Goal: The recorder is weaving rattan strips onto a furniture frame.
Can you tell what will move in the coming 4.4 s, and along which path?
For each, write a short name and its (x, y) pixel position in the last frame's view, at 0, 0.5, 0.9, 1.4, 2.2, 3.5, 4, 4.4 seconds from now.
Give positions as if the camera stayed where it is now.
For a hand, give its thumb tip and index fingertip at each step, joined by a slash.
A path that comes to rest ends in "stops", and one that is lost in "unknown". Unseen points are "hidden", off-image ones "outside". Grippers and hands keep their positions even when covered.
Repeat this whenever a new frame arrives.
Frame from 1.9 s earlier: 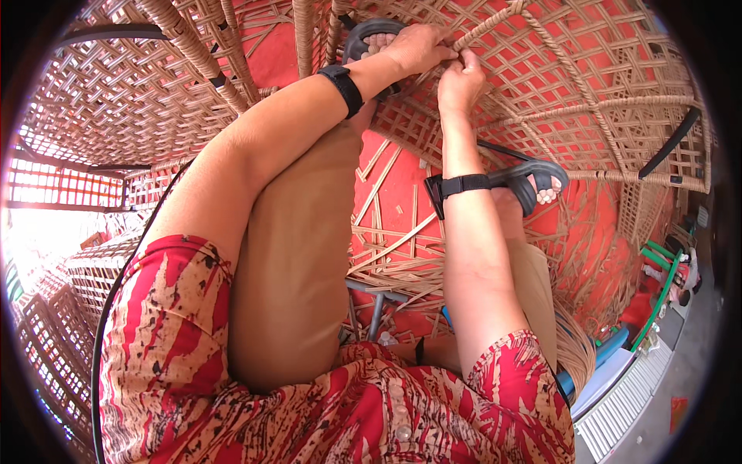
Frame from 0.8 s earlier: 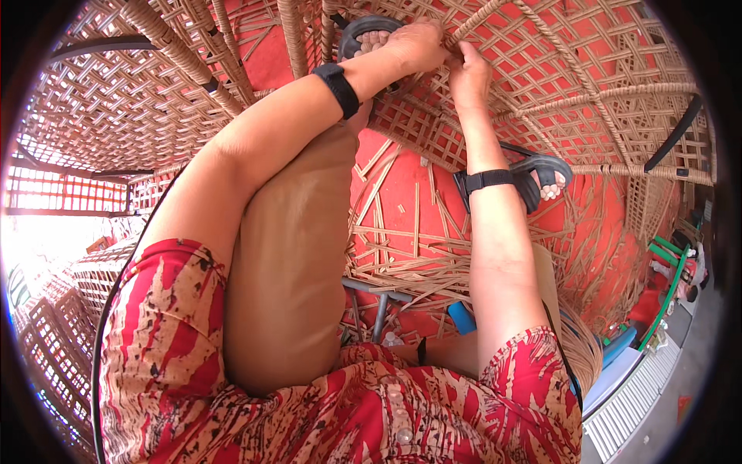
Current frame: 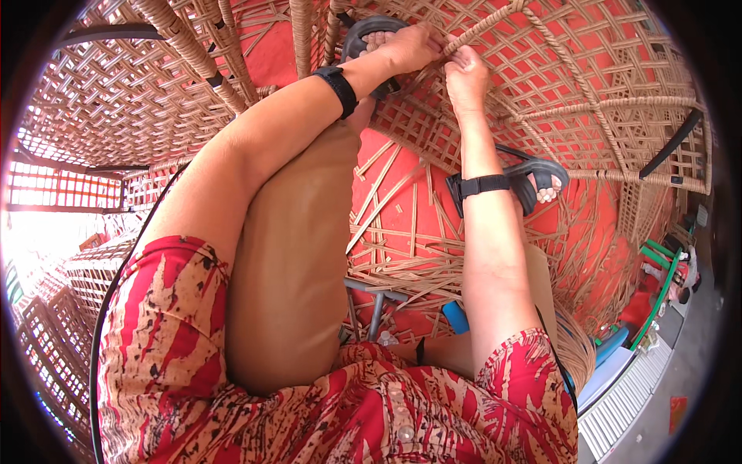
flat tan rattan strip: (427, 72) (437, 69) (448, 131) (394, 205) (408, 164) (405, 169) (437, 73) (439, 67)
left hand: (437, 47)/(439, 38) (426, 53)/(429, 43) (422, 232)/(402, 213) (445, 66)/(447, 47) (433, 61)/(449, 50) (427, 55)/(436, 56) (419, 59)/(436, 52) (419, 55)/(428, 52)
right hand: (450, 60)/(449, 38) (450, 63)/(453, 43) (436, 68)/(434, 66) (442, 74)/(433, 72) (461, 63)/(464, 70) (465, 66)/(467, 68) stops

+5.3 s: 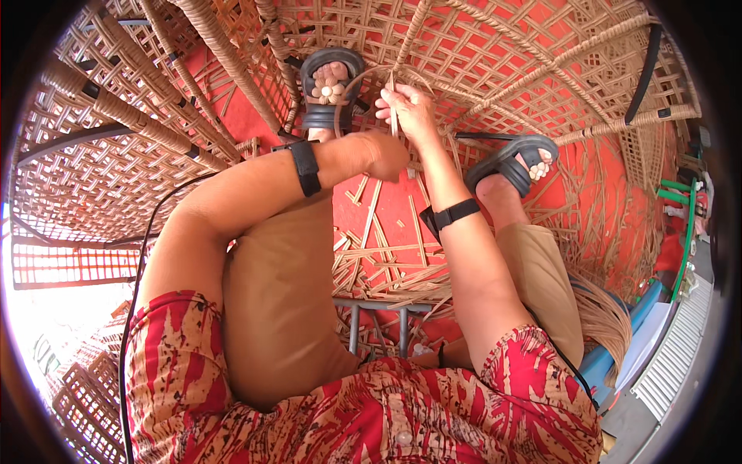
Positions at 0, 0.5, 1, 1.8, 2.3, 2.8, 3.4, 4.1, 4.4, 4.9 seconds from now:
flat tan rattan strip: (393, 116) (377, 208) (379, 210) (379, 201) (369, 199) (357, 190) (356, 191) (374, 188) (376, 188) (389, 98)
left hand: (391, 186)/(381, 178) (379, 127)/(379, 129) (388, 90)/(383, 75) (397, 77)/(394, 70) (404, 76)/(399, 72) (401, 73)/(401, 73) (390, 78)/(394, 74) (393, 73)/(383, 69) (391, 78)/(383, 73) (406, 70)/(396, 80)
right hand: (391, 91)/(388, 89) (396, 90)/(393, 83) (399, 95)/(398, 85) (409, 82)/(408, 78) (410, 86)/(406, 82) (400, 77)/(397, 79) (397, 79)/(391, 78) (381, 78)/(380, 87) (383, 79)/(380, 87) (406, 63)/(400, 78)

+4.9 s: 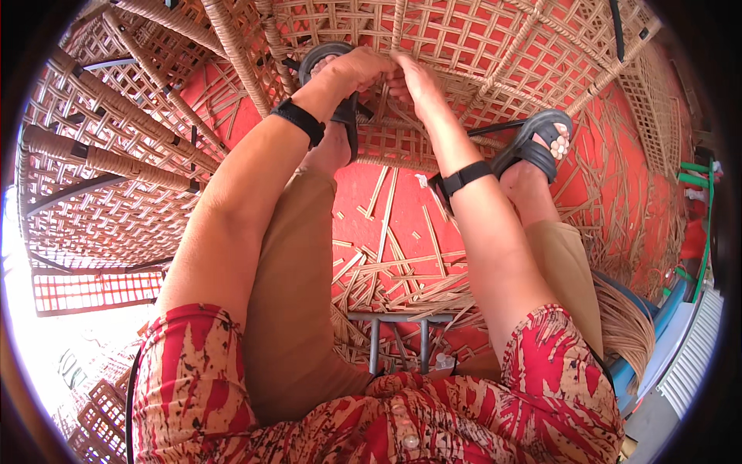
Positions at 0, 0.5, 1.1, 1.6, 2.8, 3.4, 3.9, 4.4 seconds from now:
flat tan rattan strip: (383, 99) (391, 89) (403, 156) (394, 82) (402, 133) (398, 184) (397, 115) (399, 154)
left hand: (394, 66)/(386, 78) (429, 144)/(416, 160) (395, 69)/(392, 71) (392, 70)/(391, 76) (395, 121)/(385, 121) (404, 87)/(389, 80) (394, 85)/(398, 78) (391, 83)/(390, 72)
right hand: (393, 58)/(391, 76) (393, 72)/(392, 81) (407, 74)/(407, 76) (401, 76)/(399, 77) (381, 72)/(389, 74) (403, 79)/(399, 74) (408, 84)/(405, 75) (404, 80)/(404, 66)

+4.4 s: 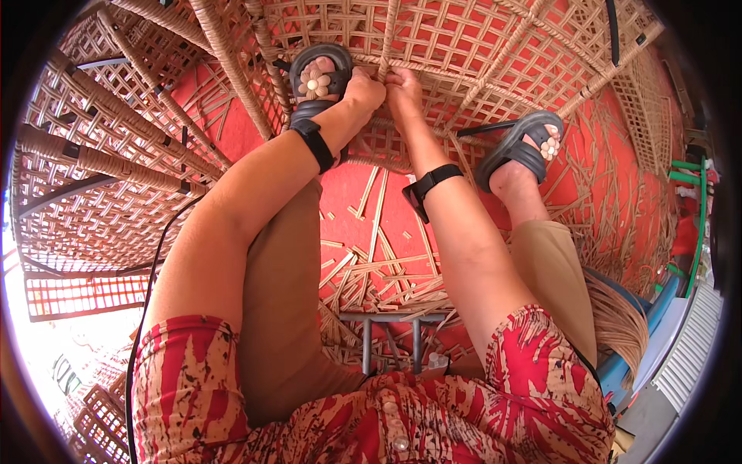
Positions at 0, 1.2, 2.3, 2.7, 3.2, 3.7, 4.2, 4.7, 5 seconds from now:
flat tan rattan strip: (383, 160) (357, 156) (395, 175) (392, 185) (388, 187) (422, 131) (430, 134) (362, 100) (358, 134)
woven rattan chair frame: (107, 213) (107, 213) (85, 217) (97, 218) stops
left hand: (374, 87)/(374, 75) (139, 262)/(135, 236) (130, 130)/(95, 120) (170, 122)/(153, 102) (353, 99)/(356, 91) (366, 90)/(363, 96) (364, 95)/(357, 94) (348, 95)/(348, 84) (350, 137)/(343, 132)
right hand: (387, 84)/(388, 69) (402, 129)/(395, 136) (399, 183)/(394, 192) (402, 211)/(392, 212) (413, 253)/(414, 258) (431, 175)/(434, 164) (365, 106)/(372, 85) (358, 104)/(355, 90) (353, 97)/(359, 94)

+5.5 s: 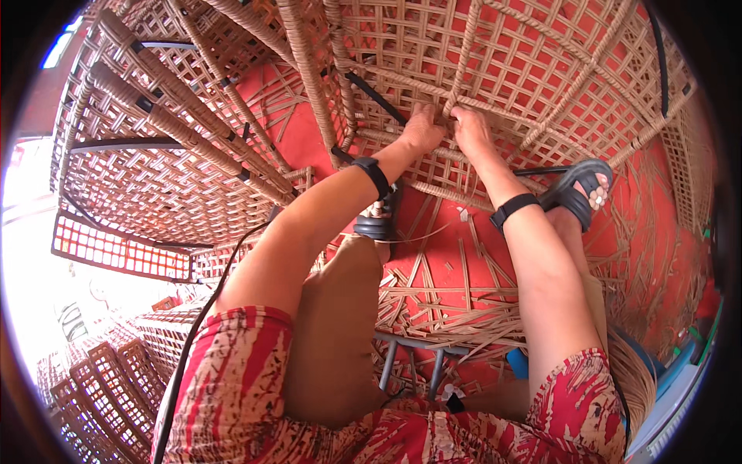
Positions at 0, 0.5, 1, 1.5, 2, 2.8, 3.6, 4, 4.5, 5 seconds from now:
flat tan rattan strip: (417, 238) (426, 234) (434, 149) (440, 236) (435, 225) (435, 229) (430, 146) (444, 141) (440, 135) (433, 136)
left hand: (444, 128)/(436, 112) (441, 136)/(434, 112) (433, 144)/(422, 142) (441, 140)/(435, 127) (440, 134)/(435, 109) (435, 131)/(433, 115) (430, 163)/(419, 156) (440, 136)/(436, 125) (437, 137)/(433, 113) (424, 136)/(420, 123)
right hand: (457, 119)/(451, 115) (455, 123)/(448, 113) (434, 119)/(438, 109) (452, 121)/(453, 114) (447, 121)/(443, 111) (455, 120)/(448, 116) (436, 134)/(443, 125) (448, 122)/(447, 121) (449, 129)/(442, 119) (436, 132)/(431, 115)

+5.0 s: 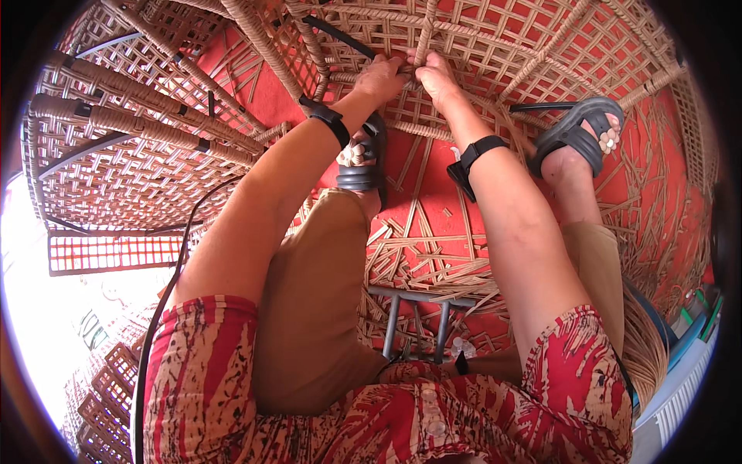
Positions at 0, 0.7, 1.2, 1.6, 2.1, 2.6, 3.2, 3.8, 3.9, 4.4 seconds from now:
flat tan rattan strip: (412, 75) (421, 76) (416, 70) (409, 75) (413, 90) (416, 78) (412, 74) (415, 74) (414, 76) (414, 93)
left hand: (401, 76)/(395, 63) (419, 77)/(418, 62) (410, 76)/(413, 59) (405, 89)/(398, 75) (408, 121)/(407, 111) (418, 81)/(412, 72) (410, 76)/(409, 66) (412, 80)/(400, 73) (412, 81)/(397, 76) (426, 128)/(410, 130)
right hand: (414, 70)/(406, 53) (432, 70)/(428, 66) (420, 71)/(419, 60) (411, 73)/(421, 62) (418, 74)/(418, 66) (431, 69)/(428, 70) (425, 82)/(418, 59) (423, 81)/(416, 61) (423, 80)/(420, 65) (408, 81)/(416, 81)

